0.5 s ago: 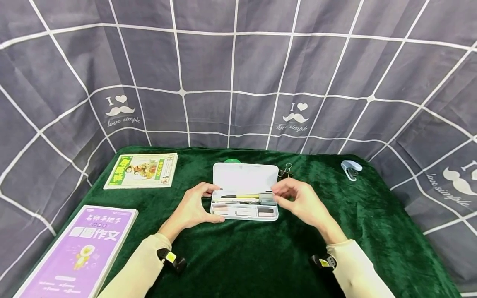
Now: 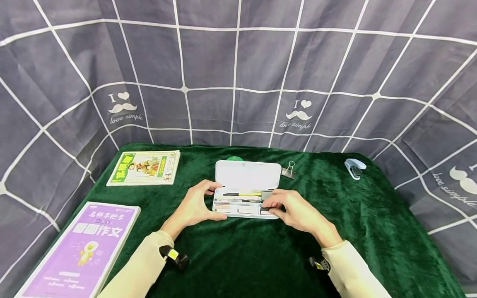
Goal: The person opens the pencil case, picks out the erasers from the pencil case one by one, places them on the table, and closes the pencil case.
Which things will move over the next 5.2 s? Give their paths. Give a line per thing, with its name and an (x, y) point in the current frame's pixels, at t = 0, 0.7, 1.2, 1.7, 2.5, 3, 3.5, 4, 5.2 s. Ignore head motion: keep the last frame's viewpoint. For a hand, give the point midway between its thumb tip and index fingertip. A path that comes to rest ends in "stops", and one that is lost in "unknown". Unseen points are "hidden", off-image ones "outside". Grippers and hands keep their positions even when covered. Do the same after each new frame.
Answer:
dark gray eraser: (266, 209) (319, 184) (323, 198) stops
pale pink eraser: hidden (267, 210) (267, 210) (267, 210) (267, 211) (278, 200) (324, 202) (325, 212) (329, 212)
right hand: (269, 210) (319, 185) (325, 199) (293, 191) (266, 217) (278, 200) (323, 203) (322, 213) (270, 202)

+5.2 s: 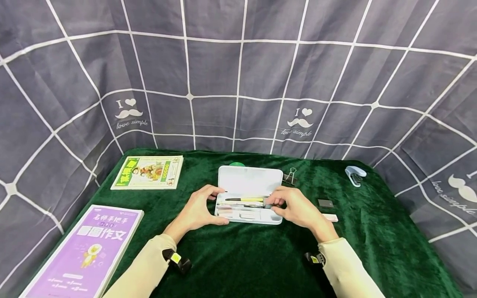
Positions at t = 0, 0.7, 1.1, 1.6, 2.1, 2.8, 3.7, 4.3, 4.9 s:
light blue eraser: (270, 200) (286, 191) (298, 198) stops
gray-green eraser: hidden (270, 202) (270, 202) (270, 202) (269, 201) (272, 202) (306, 202) (302, 211) (299, 217)
right hand: (272, 206) (287, 192) (297, 199) (295, 194) (272, 200) (272, 203) (303, 203) (305, 216) (302, 220)

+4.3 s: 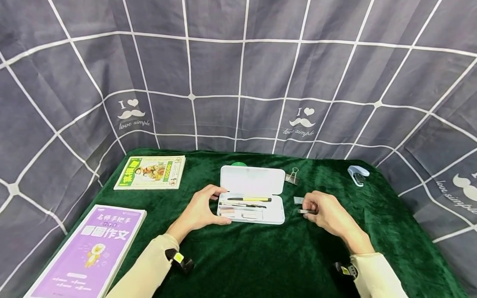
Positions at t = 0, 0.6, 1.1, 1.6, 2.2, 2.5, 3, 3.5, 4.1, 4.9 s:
cream eraser: (251, 214) (251, 214) (251, 214) (249, 214) (275, 193) (309, 196) (338, 236) (339, 241) stops
right hand: (307, 216) (304, 220) (260, 197) (243, 218) (277, 196) (310, 199) (338, 238) (337, 238) (289, 204) (248, 219)

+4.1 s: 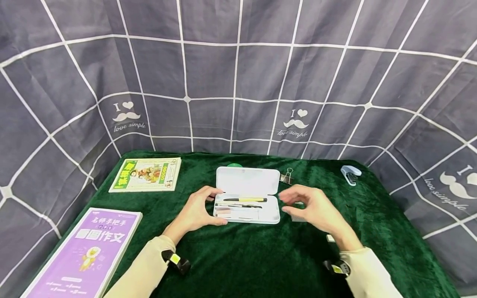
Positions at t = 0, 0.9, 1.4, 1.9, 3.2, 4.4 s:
white eraser: (248, 214) (248, 217) (266, 203) (328, 228) (342, 261) (342, 261)
right hand: (284, 204) (243, 219) (265, 205) (326, 231) (302, 214) (222, 213)

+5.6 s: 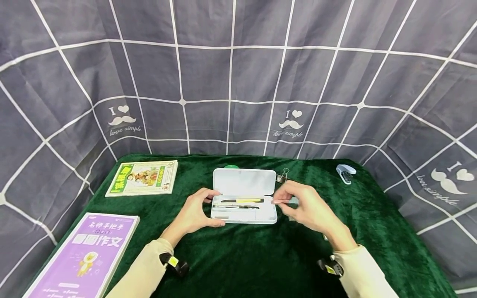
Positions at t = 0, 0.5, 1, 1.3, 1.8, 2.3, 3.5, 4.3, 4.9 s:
salmon pink eraser: (280, 201) (301, 226) (301, 234) stops
light gray eraser: (221, 214) (221, 214) (221, 214) (221, 214) (221, 214) (221, 214) (298, 225) (308, 256) (310, 255)
right hand: (278, 205) (303, 228) (299, 236) (288, 218) (237, 202) (220, 216) (297, 227) (308, 258) unknown

